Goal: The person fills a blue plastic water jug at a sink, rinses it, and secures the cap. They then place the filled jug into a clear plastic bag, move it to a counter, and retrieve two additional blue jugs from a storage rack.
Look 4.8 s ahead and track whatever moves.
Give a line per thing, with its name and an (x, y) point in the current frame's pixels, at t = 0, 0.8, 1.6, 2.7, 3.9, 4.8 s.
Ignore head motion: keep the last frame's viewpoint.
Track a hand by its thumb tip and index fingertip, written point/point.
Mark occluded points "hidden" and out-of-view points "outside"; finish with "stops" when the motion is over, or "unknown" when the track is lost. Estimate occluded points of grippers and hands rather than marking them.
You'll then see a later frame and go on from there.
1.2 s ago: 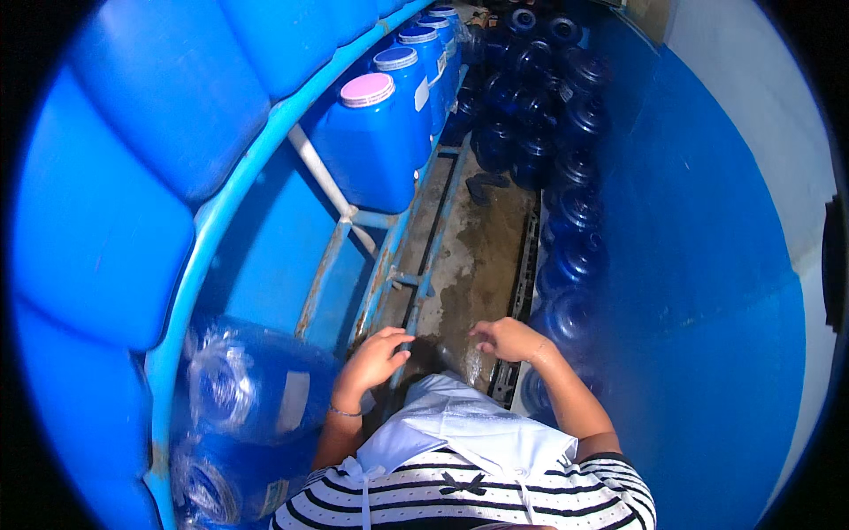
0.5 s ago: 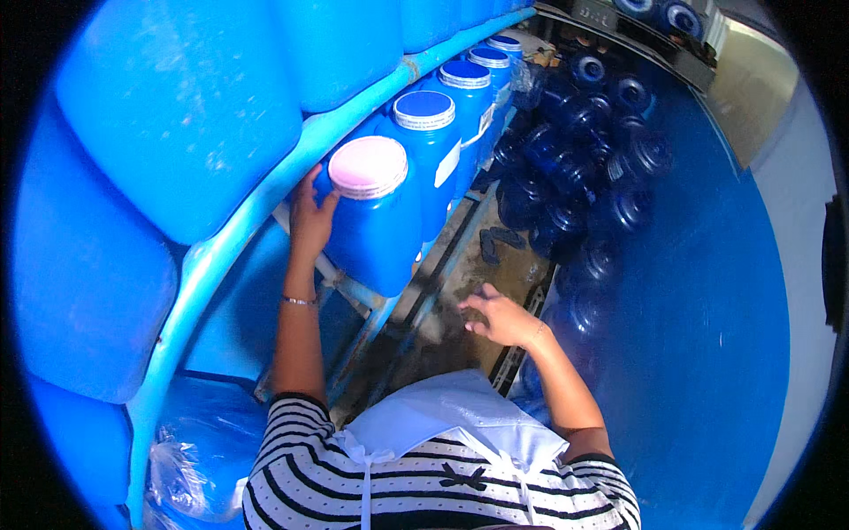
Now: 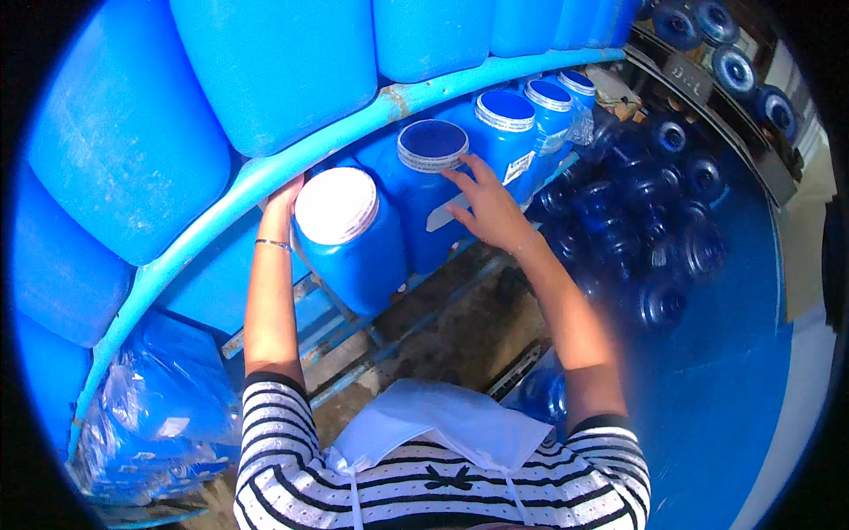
blue jug with pink lid: (348, 241) (330, 315) (285, 480) outside hidden hidden
blue jug with dark blue lid: (424, 196) (427, 193) (304, 366) (185, 511) outside hidden
left hand: (305, 157)/(302, 157) (268, 296)/(270, 282) (257, 500)/(243, 492) outside unknown
right hand: (450, 206)/(447, 170) (387, 139)/(398, 121) (295, 364)/(296, 359) (175, 526)/(174, 518) unknown

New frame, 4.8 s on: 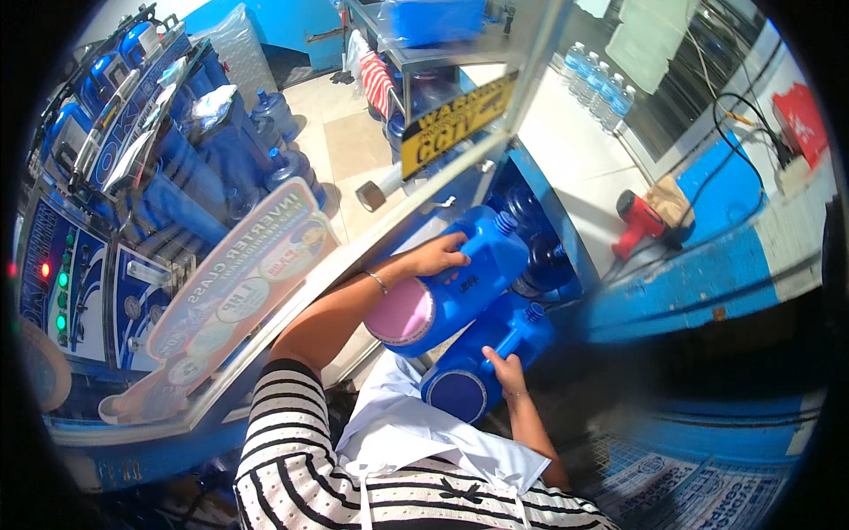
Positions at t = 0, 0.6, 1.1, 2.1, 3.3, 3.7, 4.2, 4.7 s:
blue jug with pink lid: (448, 281) (335, 163) (289, 16) (265, 21) outside outside outside outside
blue jug with dark blue lid: (486, 358) (411, 215) (366, 116) (327, 42) outside outside outside outside
glass door with stickers and CCTV sign: (325, 245) (238, 212) (223, 186) hidden hidden hidden hidden hidden
left hand: (471, 260)/(472, 250) (335, 145)/(328, 139) (283, 10)/(273, 12) (256, 11)/(248, 20) outside outside outside outside
right hand: (486, 348)/(489, 362) (407, 223)/(415, 225) (362, 115)/(367, 117) (325, 37)/(328, 41) outside outside outside outside

